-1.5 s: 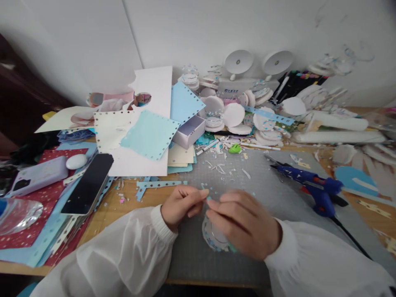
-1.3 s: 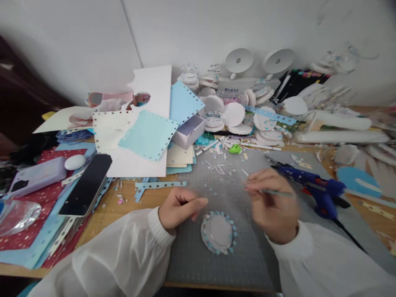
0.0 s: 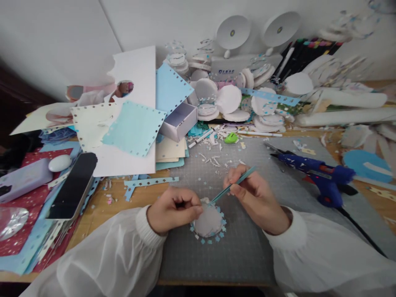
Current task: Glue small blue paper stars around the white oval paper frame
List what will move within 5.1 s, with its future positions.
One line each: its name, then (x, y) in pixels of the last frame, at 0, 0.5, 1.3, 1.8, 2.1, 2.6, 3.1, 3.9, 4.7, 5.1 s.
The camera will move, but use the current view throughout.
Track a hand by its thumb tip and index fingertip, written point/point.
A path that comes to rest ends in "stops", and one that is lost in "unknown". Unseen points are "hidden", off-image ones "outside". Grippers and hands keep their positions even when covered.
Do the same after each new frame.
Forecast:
teal tweezers: (233, 185) (231, 185) (228, 186) (235, 173) (247, 163) (276, 158) (230, 185) (240, 183) (239, 177) (236, 181)
left hand: (205, 209)/(193, 217) (207, 210)/(192, 217) (206, 208)/(191, 216) (205, 210)/(192, 218) (207, 214)/(199, 221) (208, 212)/(203, 219) (201, 194)/(203, 189) (199, 197)/(192, 201) (195, 188)/(193, 176) (193, 188)/(193, 175)
right hand: (233, 184)/(233, 184) (230, 186)/(230, 184) (228, 185)/(228, 182) (238, 171)/(238, 170) (245, 162)/(247, 161) (262, 160)/(275, 155) (225, 193)/(234, 187) (237, 184)/(246, 179) (226, 180)/(232, 180) (224, 184)/(230, 182)

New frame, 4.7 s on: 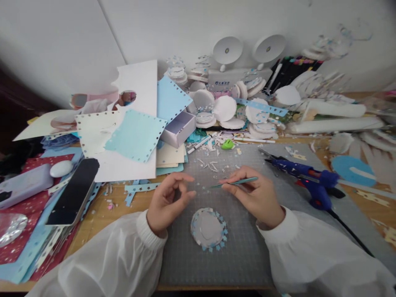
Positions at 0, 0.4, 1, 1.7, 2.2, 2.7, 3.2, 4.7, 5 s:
teal tweezers: (235, 182) (232, 185) (227, 187) (226, 189) (234, 181) (224, 189) (222, 189) (229, 188) (229, 188)
small blue paper star: (204, 187) (204, 187) (204, 187) (204, 189) (206, 189) (202, 198) stops
left hand: (194, 193)/(193, 181) (192, 192)/(193, 180) (191, 192)/(185, 165) (191, 190)/(187, 170) (197, 193)/(199, 182) (201, 201)/(203, 197) (198, 201)/(200, 197) stops
right hand: (223, 184)/(229, 185) (222, 189)/(227, 186) (218, 188)/(220, 187) (216, 191)/(220, 191) (227, 183)/(235, 181) (224, 187)/(229, 183) (222, 186)/(227, 185) (225, 191)/(231, 187) (222, 191)/(229, 188)

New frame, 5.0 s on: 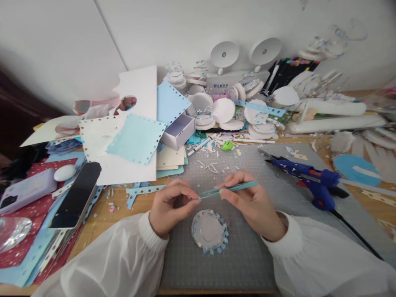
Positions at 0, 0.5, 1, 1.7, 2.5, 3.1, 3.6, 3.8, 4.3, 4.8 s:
teal tweezers: (228, 189) (228, 190) (230, 191) (226, 189) (230, 185) (216, 215) (176, 198) (175, 198) (178, 200) (191, 197)
small blue paper star: (200, 197) (200, 198) (200, 197) (199, 198) (201, 186) (189, 185) (177, 169) (175, 169) (175, 172) (175, 172)
left hand: (199, 201)/(199, 199) (199, 201)/(199, 199) (199, 200)/(199, 199) (199, 201)/(200, 203) (197, 198)/(200, 201) (200, 193)/(197, 207) (179, 174)/(182, 184) (180, 174)/(182, 182) (183, 176)/(185, 185) (187, 178)/(188, 183)
right hand: (222, 192)/(228, 189) (222, 193)/(228, 189) (223, 193)/(230, 192) (223, 190)/(229, 188) (229, 184)/(237, 186) (214, 215)/(198, 217) (227, 187)/(222, 184) (230, 181)/(227, 185) (231, 186)/(233, 193) (223, 190)/(217, 192)

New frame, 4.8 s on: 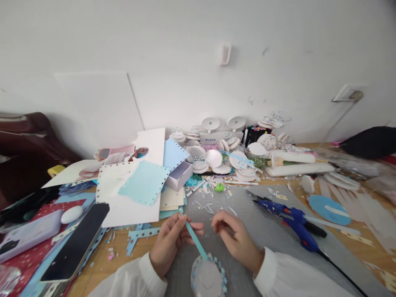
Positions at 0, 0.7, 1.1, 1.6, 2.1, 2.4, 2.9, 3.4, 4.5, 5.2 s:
teal tweezers: (193, 235) (178, 237) (181, 240) (184, 246) (187, 250) (188, 251) (186, 243) (192, 235) (186, 240) (184, 245)
blue hot glue gun: (283, 211) (283, 211) (283, 211) (288, 210) (241, 215) (244, 215) (250, 201) (238, 216) (286, 217) (286, 217)
small blue paper star: (181, 210) (186, 208) (192, 213) (197, 218) (200, 222) (201, 224) (196, 216) (203, 221) (196, 217) (195, 217)
left hand: (190, 215)/(190, 222) (188, 214)/(189, 225) (191, 218)/(192, 231) (197, 223)/(196, 239) (199, 228)/(199, 243) (202, 230)/(200, 244) (198, 223)/(196, 233) (205, 234)/(199, 238) (194, 220)/(202, 233) (193, 221)/(200, 233)
right hand: (221, 229)/(215, 231) (269, 241)/(260, 234) unknown

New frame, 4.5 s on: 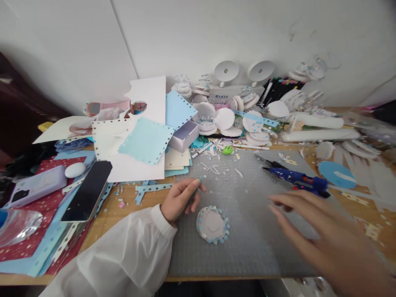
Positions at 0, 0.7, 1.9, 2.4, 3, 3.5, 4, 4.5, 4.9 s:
teal tweezers: (192, 196) (190, 200) (214, 169) (213, 165) (235, 181) (234, 186) (232, 184) (238, 182) (205, 207)
small blue paper star: (202, 177) (201, 177) hidden hidden (206, 181) (204, 188) (205, 190) (208, 177) (191, 179)
left hand: (201, 180)/(207, 191) (200, 181)/(205, 191) (193, 176)/(198, 180) (185, 173)/(190, 179) (205, 187)/(206, 189) (208, 190)/(207, 197) (208, 191)/(210, 198) (206, 188)/(211, 200) (199, 183)/(190, 202)
right hand: (280, 213)/(271, 201) (214, 181)/(215, 184) (212, 175)/(207, 171) (211, 166)/(209, 165) (231, 181)/(230, 181) (229, 186)/(228, 185) (229, 183)/(229, 183) (231, 185)/(228, 182) (203, 205)/(195, 204)

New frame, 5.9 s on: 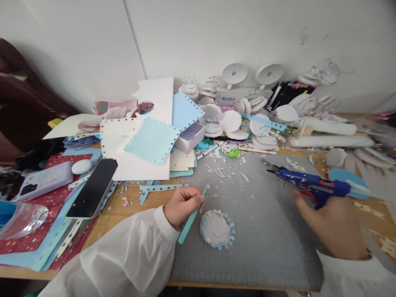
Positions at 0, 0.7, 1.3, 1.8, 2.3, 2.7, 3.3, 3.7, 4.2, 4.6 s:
teal tweezers: (193, 215) (196, 218) (197, 220) (197, 220) (197, 220) (197, 221) (200, 218) (203, 213) (262, 176) (241, 190)
blue hot glue gun: (314, 183) (260, 183) (255, 185) (255, 185) (254, 187) (282, 175) (299, 180) stops
small blue paper star: (208, 187) (212, 191) (213, 193) (213, 193) (213, 193) (210, 191) (204, 184) (201, 180) (236, 187) (226, 207)
left hand: (209, 195)/(198, 215) (212, 200)/(196, 218) (214, 202)/(198, 220) (214, 202)/(199, 222) (215, 201)/(200, 222) (212, 200)/(204, 221) (205, 194)/(194, 214) (202, 187)/(188, 204) (214, 205)/(205, 222) (216, 215)/(210, 224)
right hand: (293, 191)/(307, 199) (248, 191)/(250, 186) (246, 191)/(247, 188) (246, 191)/(247, 187) (246, 191)/(248, 187) (270, 180)/(279, 183) unknown

